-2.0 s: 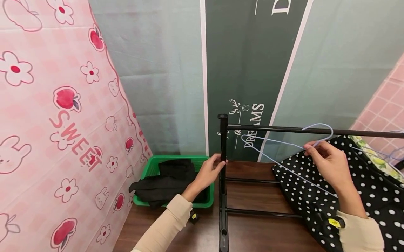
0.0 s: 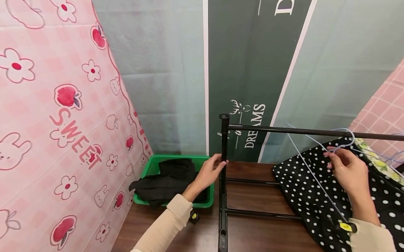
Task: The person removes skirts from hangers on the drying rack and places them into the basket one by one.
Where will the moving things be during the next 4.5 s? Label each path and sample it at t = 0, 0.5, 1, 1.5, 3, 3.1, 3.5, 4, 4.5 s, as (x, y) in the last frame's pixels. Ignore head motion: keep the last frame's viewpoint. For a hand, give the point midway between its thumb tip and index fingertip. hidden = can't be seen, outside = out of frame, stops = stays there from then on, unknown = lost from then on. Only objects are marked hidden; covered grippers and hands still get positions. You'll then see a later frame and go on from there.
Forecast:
light blue wire hanger: (323, 155) (326, 159) (328, 163) (326, 164) (331, 168) stops
right hand: (337, 153) (341, 153) (341, 152) (342, 152) (346, 159) (347, 160) (349, 160) (360, 159) (377, 164)

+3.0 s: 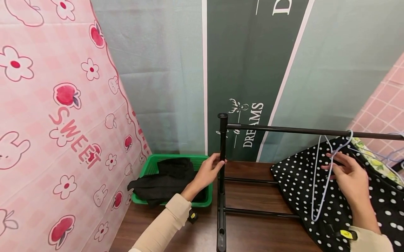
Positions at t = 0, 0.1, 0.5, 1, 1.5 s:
right hand: (342, 158) (343, 159) (345, 159) (356, 158) (372, 163)

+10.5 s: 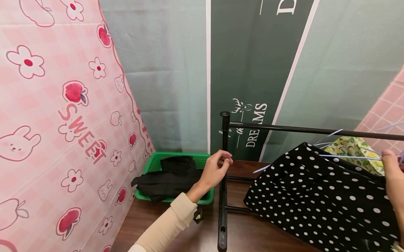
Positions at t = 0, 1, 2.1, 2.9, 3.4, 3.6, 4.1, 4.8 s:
light blue wire hanger: (377, 157) (343, 141) (313, 139) (293, 140) (284, 139) (281, 137) (277, 132) (262, 127)
black polka dot skirt: (325, 197) (309, 190) (300, 182) (284, 184) (272, 185) (269, 184) (263, 180) (249, 175)
left hand: (236, 159) (240, 157) (242, 153) (232, 151) (223, 148) (221, 146) (216, 141) (205, 135)
right hand: (400, 157) (350, 141) (317, 137) (299, 139) (290, 139) (287, 138) (283, 133) (268, 127)

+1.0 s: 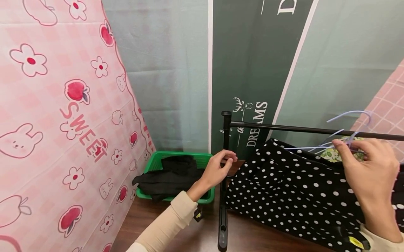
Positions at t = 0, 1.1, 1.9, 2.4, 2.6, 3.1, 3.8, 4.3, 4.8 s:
light blue wire hanger: (344, 143) (314, 141) (294, 142) (285, 141) (282, 139) (277, 134) (263, 128) (253, 127) (244, 125)
black polka dot skirt: (309, 193) (300, 185) (283, 186) (271, 187) (269, 186) (263, 182) (249, 177) (238, 174) (231, 173)
left hand: (240, 158) (242, 154) (232, 152) (223, 149) (222, 147) (216, 142) (205, 135) (197, 133) (190, 129)
right hand: (351, 144) (318, 139) (299, 141) (290, 141) (288, 140) (283, 135) (268, 129) (258, 127) (249, 124)

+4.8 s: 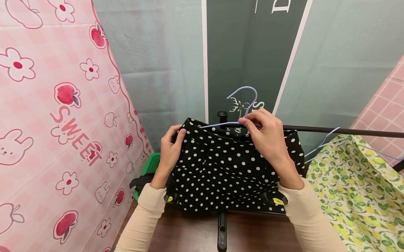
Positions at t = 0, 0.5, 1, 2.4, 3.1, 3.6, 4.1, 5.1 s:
light blue wire hanger: (242, 122) (235, 120) (226, 117) (219, 114) (223, 114) (229, 113) (230, 113) (221, 110)
black polka dot skirt: (232, 170) (224, 168) (216, 165) (206, 162) (204, 162) (204, 163) (202, 163) (195, 164)
left hand: (188, 129) (182, 125) (175, 120) (165, 112) (161, 111) (160, 111) (157, 112) (152, 111)
right hand: (247, 120) (239, 119) (229, 116) (223, 115) (227, 115) (232, 113) (237, 111) (233, 105)

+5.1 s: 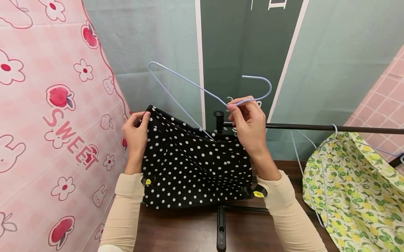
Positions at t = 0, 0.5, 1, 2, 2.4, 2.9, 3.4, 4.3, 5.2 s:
light blue wire hanger: (221, 111) (219, 97) (224, 95) (234, 110) (239, 119) (247, 131) (257, 137) (271, 149) (271, 149)
black polka dot skirt: (196, 165) (191, 168) (191, 171) (188, 170) (184, 168) (178, 166) (171, 164) (153, 163) (156, 169)
left hand: (149, 112) (148, 115) (154, 119) (147, 120) (140, 118) (131, 117) (124, 114) (109, 109) (135, 112)
right hand: (233, 105) (240, 96) (245, 93) (254, 103) (255, 111) (262, 122) (270, 130) (285, 143) (285, 144)

